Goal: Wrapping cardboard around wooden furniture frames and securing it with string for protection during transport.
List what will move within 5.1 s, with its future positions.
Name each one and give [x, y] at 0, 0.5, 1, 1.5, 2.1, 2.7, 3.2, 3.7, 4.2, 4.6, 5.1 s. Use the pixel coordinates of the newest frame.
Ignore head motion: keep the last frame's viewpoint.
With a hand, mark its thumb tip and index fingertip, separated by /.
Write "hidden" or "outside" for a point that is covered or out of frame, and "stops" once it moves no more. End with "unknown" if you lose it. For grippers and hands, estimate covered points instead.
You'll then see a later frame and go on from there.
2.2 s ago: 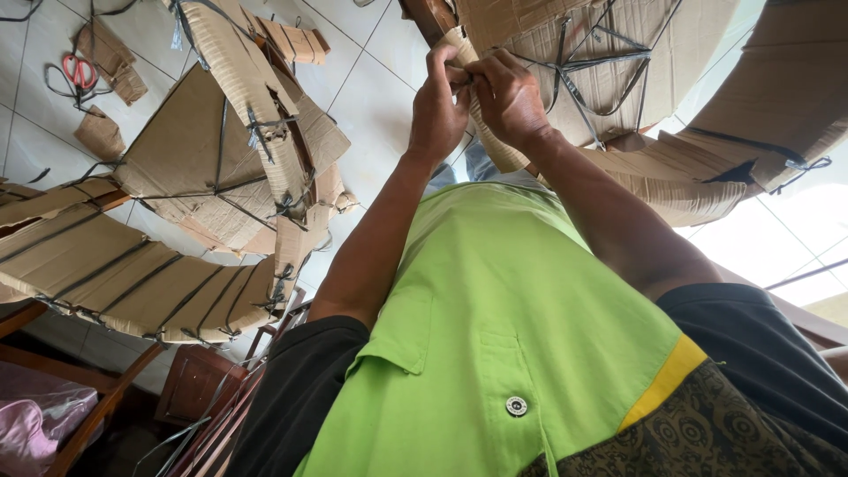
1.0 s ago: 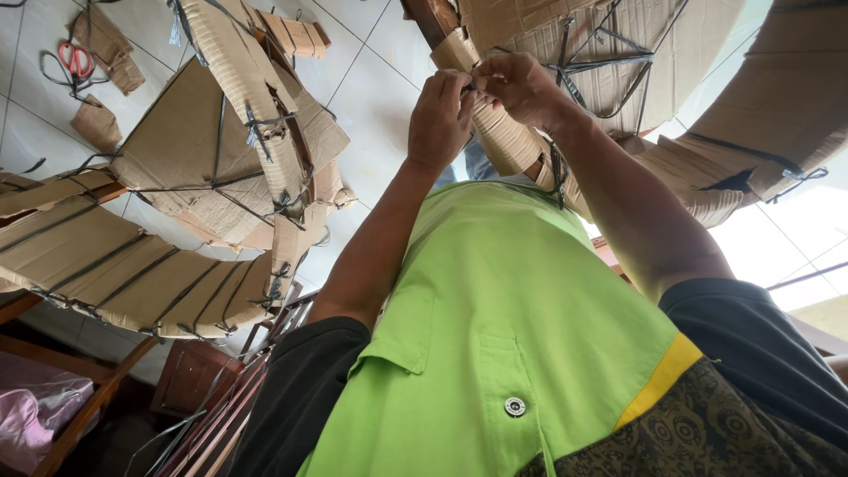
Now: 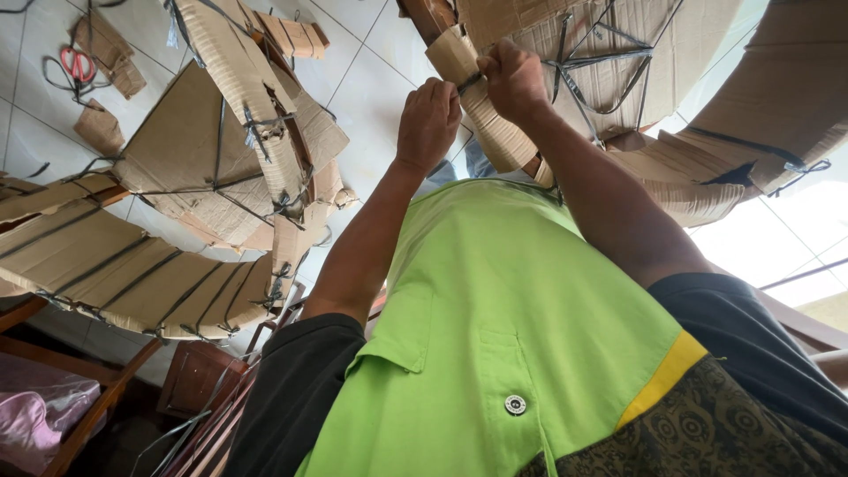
cardboard-wrapped wooden armchair with looped string on seat: [623, 90] [628, 96] [621, 95] [605, 94] [594, 83] [632, 74] [630, 87] [598, 71] [596, 90] [597, 72] [666, 46]
left hand: [454, 99]/[451, 105] [423, 117]/[418, 113] [425, 117]/[419, 110] [288, 120]/[231, 100] [282, 130]/[247, 115] [270, 140]/[219, 123] [280, 91]/[269, 74] outside [409, 46]/[423, 33] [407, 39]/[422, 28] [403, 37]/[419, 25]
right hand: [485, 59]/[490, 70] [466, 117]/[486, 95] [500, 152]/[507, 118] [502, 143]/[512, 120] [491, 145]/[508, 117] [476, 146]/[505, 111] [486, 133]/[509, 115] [499, 124]/[515, 126] [505, 124]/[510, 136] [486, 132]/[516, 134] [394, 106]/[421, 113]

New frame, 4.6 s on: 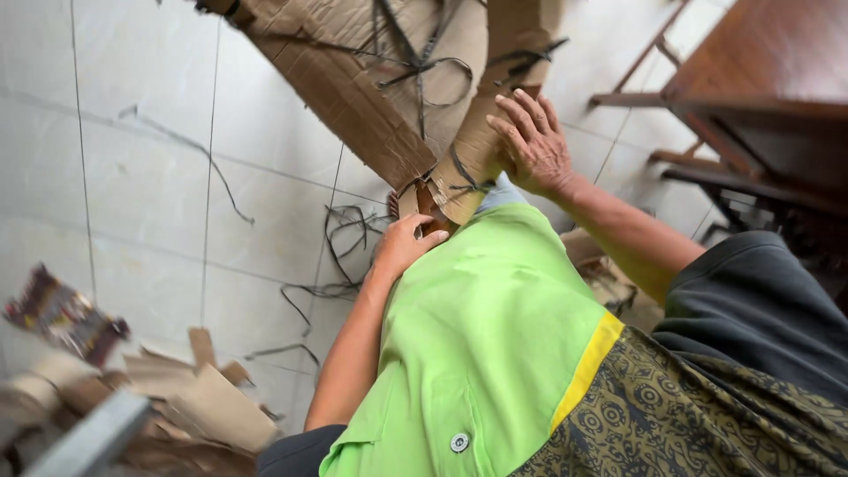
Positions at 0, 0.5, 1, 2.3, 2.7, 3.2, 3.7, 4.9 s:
cardboard-wrapped wooden armchair with looped string on seat: [417, 80] [379, 36] [418, 37] [400, 137] [399, 156] [399, 141] [382, 120] [318, 93]
left hand: [447, 235]/[434, 221] [446, 239]/[433, 225] [454, 248]/[429, 230] [455, 276]/[433, 241] [459, 278]/[434, 241] [453, 240]/[431, 217] [361, 215]/[362, 207] [151, 215]/[159, 221]
right hand: [495, 146]/[489, 120] [496, 227]/[495, 204] [489, 252]/[487, 239] [404, 330]/[410, 319] [390, 346]/[396, 333] [402, 371]/[405, 358] [385, 383]/[386, 375] [430, 249]/[443, 254]

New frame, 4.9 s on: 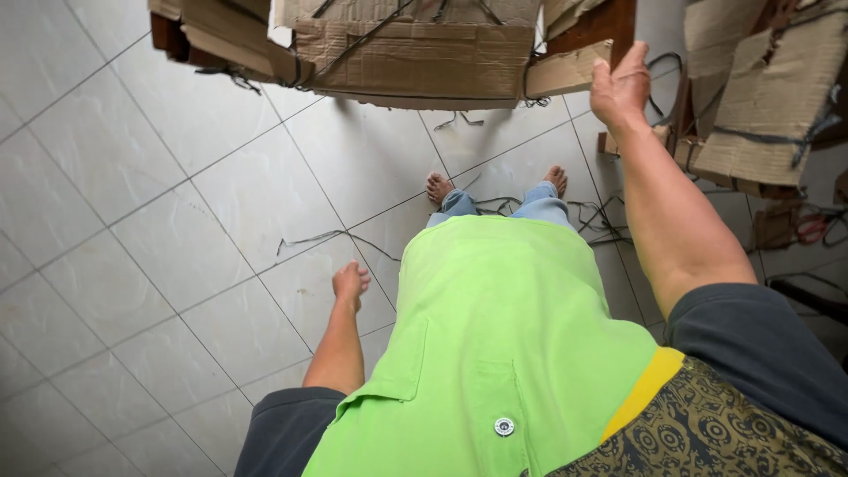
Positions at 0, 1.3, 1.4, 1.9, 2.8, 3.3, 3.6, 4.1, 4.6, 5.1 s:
cardboard-wrapped wooden armchair with looped string on seat: [398, 40] outside outside outside outside outside outside outside [389, 6] outside
left hand: [354, 260]/[360, 265] [389, 184]/[383, 182] [412, 149]/[405, 147] [499, 185]/[486, 181] [452, 161]/[443, 155] [328, 221]/[324, 220] [303, 254]/[305, 255] [174, 197]/[182, 197] [96, 177]/[110, 179] [43, 73]/[63, 88]
right hand: [605, 59]/[623, 51] [582, 213]/[578, 220] [581, 252]/[573, 258] [587, 272]/[579, 269] [473, 315]/[470, 313] [511, 307]/[508, 307] [467, 298]/[469, 293] [354, 263]/[361, 265] [167, 10]/[197, 12] outside

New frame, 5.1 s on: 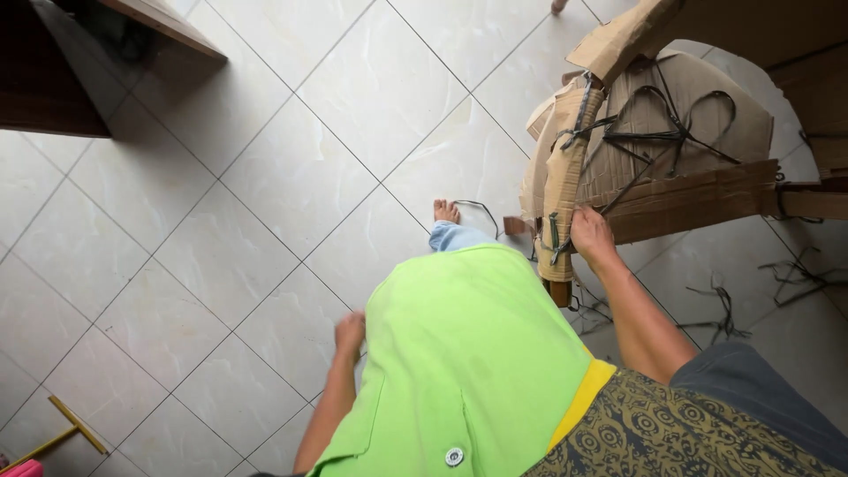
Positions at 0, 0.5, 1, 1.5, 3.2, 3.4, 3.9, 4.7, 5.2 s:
cardboard-wrapped wooden armchair with looped string on seat: [676, 139] [669, 125] [683, 131] [619, 156] [660, 98] [674, 116] stops
left hand: [362, 310]/[366, 315] [344, 176]/[346, 179] outside/[324, 2] [371, 13]/[367, 22] [558, 144]/[538, 137] [597, 177]/[581, 146] [597, 362]/[587, 341] [691, 419]/[677, 400] [802, 473]/[784, 448]
right hand: [574, 205]/[566, 217] [570, 139]/[576, 156] [554, 160]/[590, 172] [555, 132]/[584, 136] [549, 429]/[550, 421] [567, 455]/[565, 444] outside outside outside

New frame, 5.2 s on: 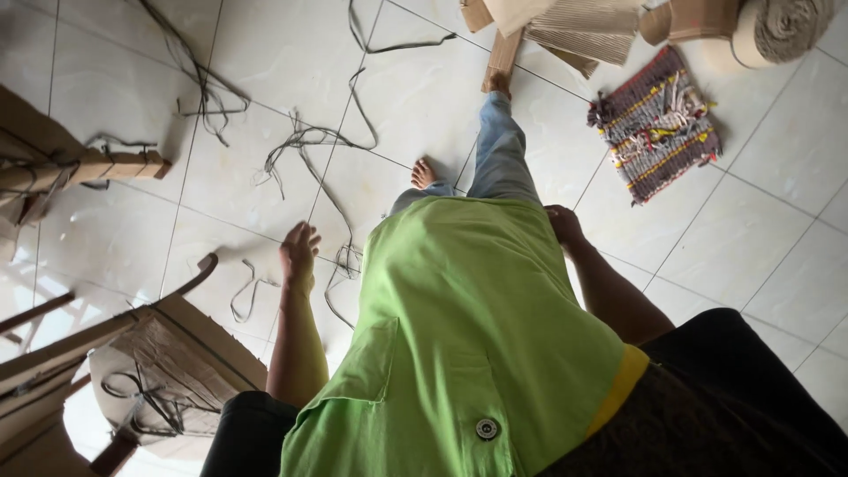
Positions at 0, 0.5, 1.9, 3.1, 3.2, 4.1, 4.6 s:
left hand: [309, 224]/[306, 223] [357, 282]/[358, 285] [383, 261]/[384, 260] [408, 268]/[415, 268] [402, 285]/[409, 284] [385, 313]/[393, 310] [358, 279]/[363, 280]
right hand: [545, 209]/[540, 206] [534, 162]/[532, 158] [539, 93]/[534, 92] [405, 106]/[403, 106] [396, 118]/[395, 117] [345, 146]/[342, 143] [393, 112]/[390, 108]

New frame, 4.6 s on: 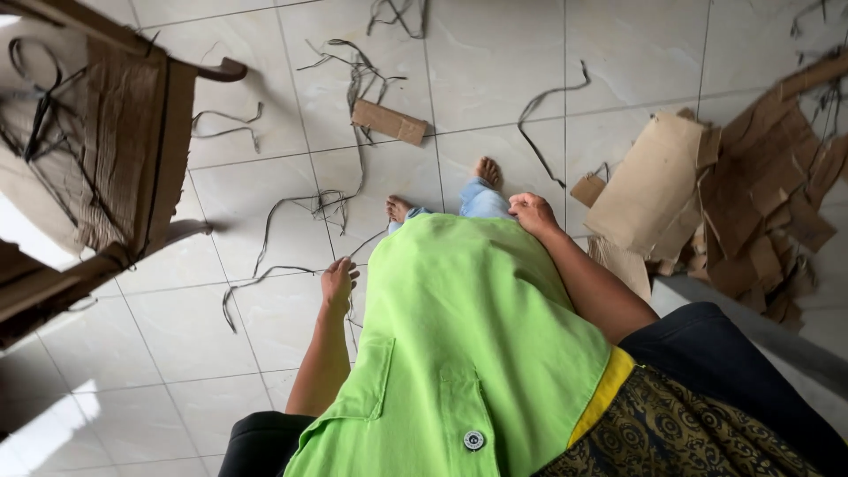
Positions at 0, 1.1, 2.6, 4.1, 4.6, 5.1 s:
left hand: [348, 259]/[346, 259] [421, 174]/[413, 175] [403, 167]/[399, 173] outside outside outside
right hand: [510, 209]/[509, 201] [576, 236]/[570, 232] [574, 151]/[569, 149] outside outside outside

